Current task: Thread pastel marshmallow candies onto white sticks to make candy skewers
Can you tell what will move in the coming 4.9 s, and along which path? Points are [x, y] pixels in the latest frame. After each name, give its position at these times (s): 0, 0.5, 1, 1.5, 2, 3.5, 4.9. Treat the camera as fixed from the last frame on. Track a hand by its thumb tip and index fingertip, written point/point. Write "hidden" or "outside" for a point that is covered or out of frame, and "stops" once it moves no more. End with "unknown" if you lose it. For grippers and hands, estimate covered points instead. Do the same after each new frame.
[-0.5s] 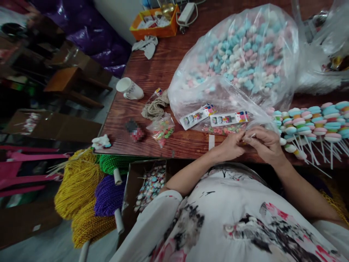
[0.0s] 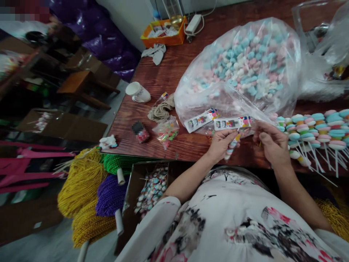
pastel marshmallow skewer: [233, 145] [237, 149] [226, 161] [228, 154] hidden [235, 155] [228, 157]
clear printed candy wrapper: [232, 146] [236, 150] [224, 162] [229, 154] hidden [234, 157] [227, 159]
gold twist tie: hidden hidden hidden hidden hidden [255, 150] [237, 151]
left hand: [243, 133]/[241, 137] [241, 139]/[243, 144] [239, 154]/[235, 158] [225, 154]/[225, 158] [224, 162]/[224, 165] [247, 146]/[247, 145] [235, 148]/[236, 147]
right hand: [253, 135]/[250, 127] [244, 138]/[242, 139] [244, 152]/[234, 150] [234, 154]/[229, 155] [237, 157]/[235, 162] [251, 136]/[252, 137] [244, 154]/[240, 153]

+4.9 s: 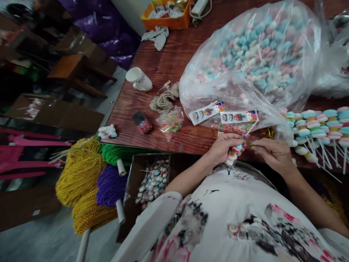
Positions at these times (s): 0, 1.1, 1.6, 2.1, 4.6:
pastel marshmallow skewer: [237, 151] [246, 138] [233, 164] [232, 176] [228, 154]
clear printed candy wrapper: [235, 153] [246, 137] [229, 164] [228, 175] [226, 153]
gold twist tie: [246, 145] [246, 140] [245, 162] hidden hidden
left hand: [246, 142]/[244, 141] [247, 141]/[248, 145] [246, 165]/[242, 166] [242, 182]/[247, 167] [216, 157]/[225, 150]
right hand: [253, 148]/[249, 147] [250, 144]/[247, 145] [255, 162]/[244, 165] [256, 188]/[246, 189] [217, 154]/[223, 157]

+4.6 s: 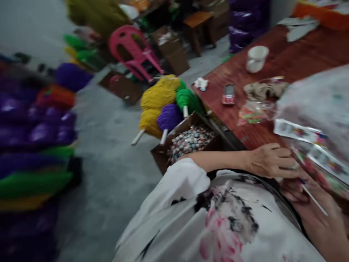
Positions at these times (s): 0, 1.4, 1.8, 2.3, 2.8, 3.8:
left hand: [285, 174]/[293, 175] [332, 168]/[328, 166] [323, 165]/[328, 162] [326, 160]/[330, 161] [309, 155]/[310, 155] [327, 167]/[317, 167]
right hand: [291, 173]/[291, 180] [335, 214]/[328, 208] outside outside outside unknown

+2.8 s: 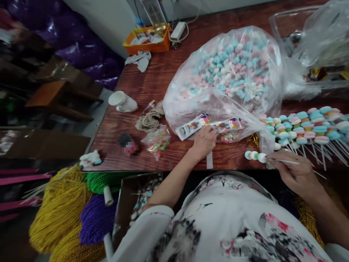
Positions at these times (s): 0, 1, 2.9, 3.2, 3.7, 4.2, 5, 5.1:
pastel marshmallow skewer: [258, 156] hidden [244, 148] [242, 153] [246, 144] [241, 155] stops
clear printed candy wrapper: [225, 126] [218, 132] [235, 150] [232, 155] [234, 151] [236, 160] [236, 157] [236, 154]
left hand: [216, 136]/[218, 134] [220, 140]/[219, 143] [246, 159]/[238, 151] [251, 175]/[241, 164] [250, 169]/[242, 150] [255, 178]/[245, 164] [242, 162]/[242, 155] [244, 160]/[246, 144]

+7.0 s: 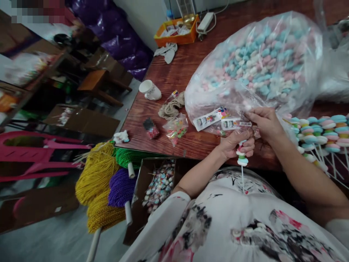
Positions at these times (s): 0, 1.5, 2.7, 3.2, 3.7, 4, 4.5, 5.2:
pastel marshmallow skewer: [242, 155] [235, 145] [233, 146] [250, 134] [250, 145] [243, 146] [241, 142] [246, 138]
clear printed candy wrapper: [243, 131] [225, 129] [218, 134] [233, 120] [232, 143] [232, 145] [231, 141] [231, 137]
left hand: [256, 131]/[251, 137] [221, 121]/[235, 138] [211, 116]/[219, 130] [237, 149]/[233, 138] [237, 143]/[238, 134] [233, 148]/[238, 143] [225, 142]/[228, 137] [222, 139]/[226, 135]
right hand: [244, 111]/[246, 117] [247, 162]/[245, 165] [245, 161]/[245, 168] [260, 152]/[256, 150] [278, 155]/[266, 153] [267, 156]/[261, 156] [258, 148]/[259, 156] [270, 143]/[264, 144]

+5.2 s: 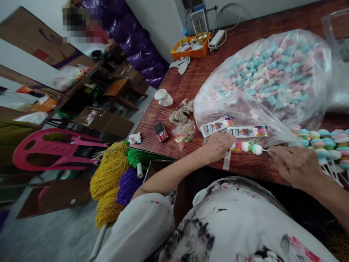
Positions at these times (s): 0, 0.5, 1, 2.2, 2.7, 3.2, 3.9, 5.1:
pastel marshmallow skewer: [251, 148] [248, 154] [247, 154] [241, 157] [242, 154] [245, 150] [242, 155] [243, 144]
clear printed candy wrapper: [236, 146] [237, 151] [238, 153] [235, 153] [235, 153] [236, 153] [236, 152] [232, 126]
left hand: [227, 147]/[231, 143] [228, 148]/[233, 144] [235, 148]/[235, 147] [237, 148]/[234, 146] [231, 155]/[235, 152] [237, 156]/[244, 146] [231, 151]/[237, 145] [235, 152]/[234, 143]
right hand: [274, 154]/[269, 155] [269, 158]/[267, 163] [271, 159]/[263, 161] [262, 165]/[256, 167] [261, 153]/[254, 155] unknown

